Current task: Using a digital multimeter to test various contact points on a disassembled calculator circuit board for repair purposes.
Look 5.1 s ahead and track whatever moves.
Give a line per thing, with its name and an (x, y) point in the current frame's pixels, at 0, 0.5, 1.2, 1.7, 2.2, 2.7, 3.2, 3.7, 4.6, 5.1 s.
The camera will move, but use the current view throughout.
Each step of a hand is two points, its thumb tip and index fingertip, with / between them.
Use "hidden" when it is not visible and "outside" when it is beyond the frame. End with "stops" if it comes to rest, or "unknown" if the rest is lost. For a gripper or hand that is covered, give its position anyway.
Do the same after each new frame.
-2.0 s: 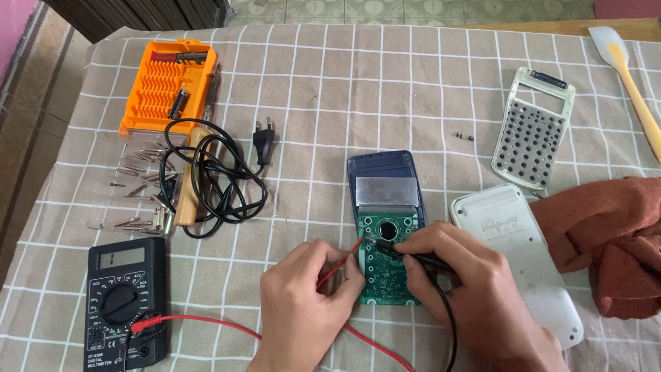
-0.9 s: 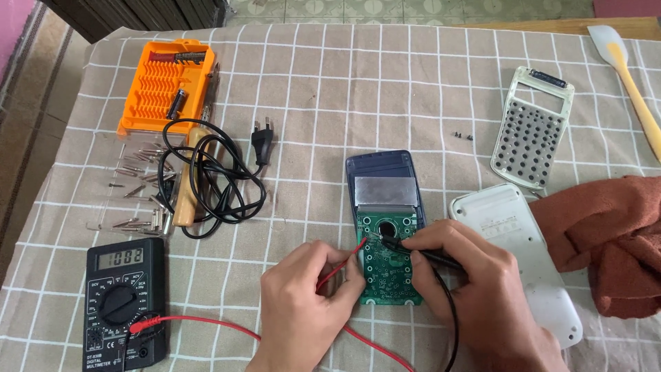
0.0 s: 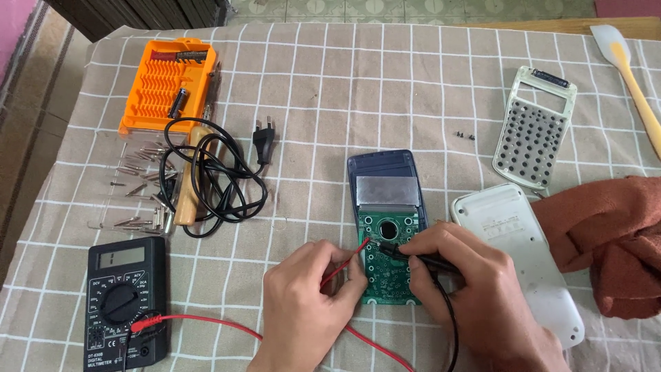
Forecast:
black multimeter probe: (419, 258) (425, 253) (422, 256) (421, 256) (423, 256) (426, 258) (418, 263) (417, 264) (416, 264) (436, 258)
left hand: (357, 258)/(342, 272) (355, 255)/(344, 268) (356, 255)/(346, 265) (357, 255)/(345, 266) (354, 254)/(345, 266) (354, 267)/(346, 276) (349, 267)/(341, 279) stops
right hand: (413, 259)/(404, 254) (418, 255)/(410, 250) (415, 255)/(408, 252) (415, 257)/(407, 251) (417, 258)/(411, 254) (421, 258)/(413, 252) (412, 263)/(405, 258) (412, 264)/(403, 260) (411, 265)/(403, 259) (433, 257)/(422, 255)

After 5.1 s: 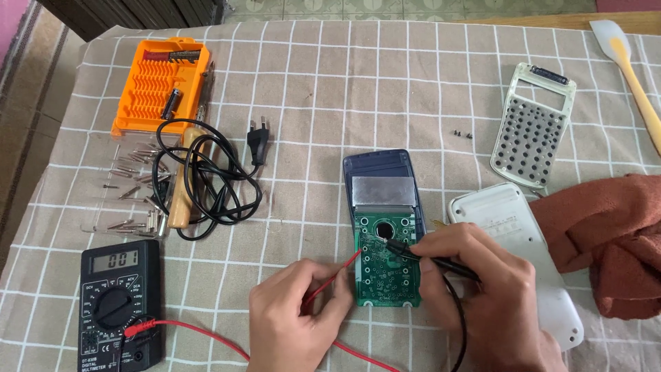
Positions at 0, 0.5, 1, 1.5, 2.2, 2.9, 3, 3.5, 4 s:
black multimeter probe: (432, 260) (421, 263) (416, 268) (416, 268) (415, 268) (416, 268) (415, 267) (420, 266) (415, 270)
right hand: (429, 259)/(418, 257) (416, 261)/(409, 260) (410, 267)/(403, 265) (412, 268)/(404, 265) (411, 267)/(404, 265) (409, 267)/(405, 265) (410, 267)/(404, 266) (415, 264)/(409, 263) (406, 268)/(403, 268)

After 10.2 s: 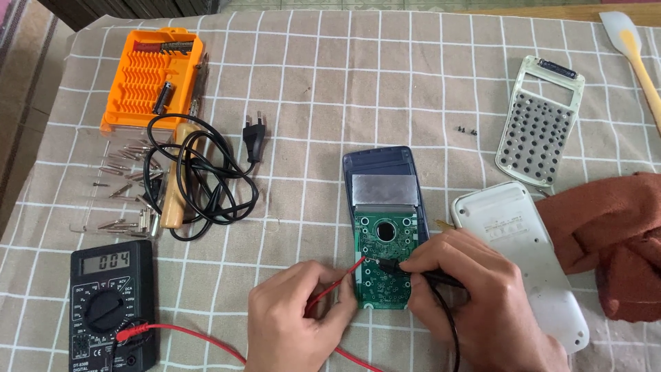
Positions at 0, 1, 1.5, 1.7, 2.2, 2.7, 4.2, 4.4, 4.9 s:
left hand: (349, 276)/(337, 292) (353, 279)/(341, 295) (355, 276)/(339, 294) (353, 276)/(340, 292) (350, 277)/(337, 297) (352, 276)/(339, 295) (348, 271)/(340, 285) (349, 270)/(341, 284) (349, 269)/(345, 278)

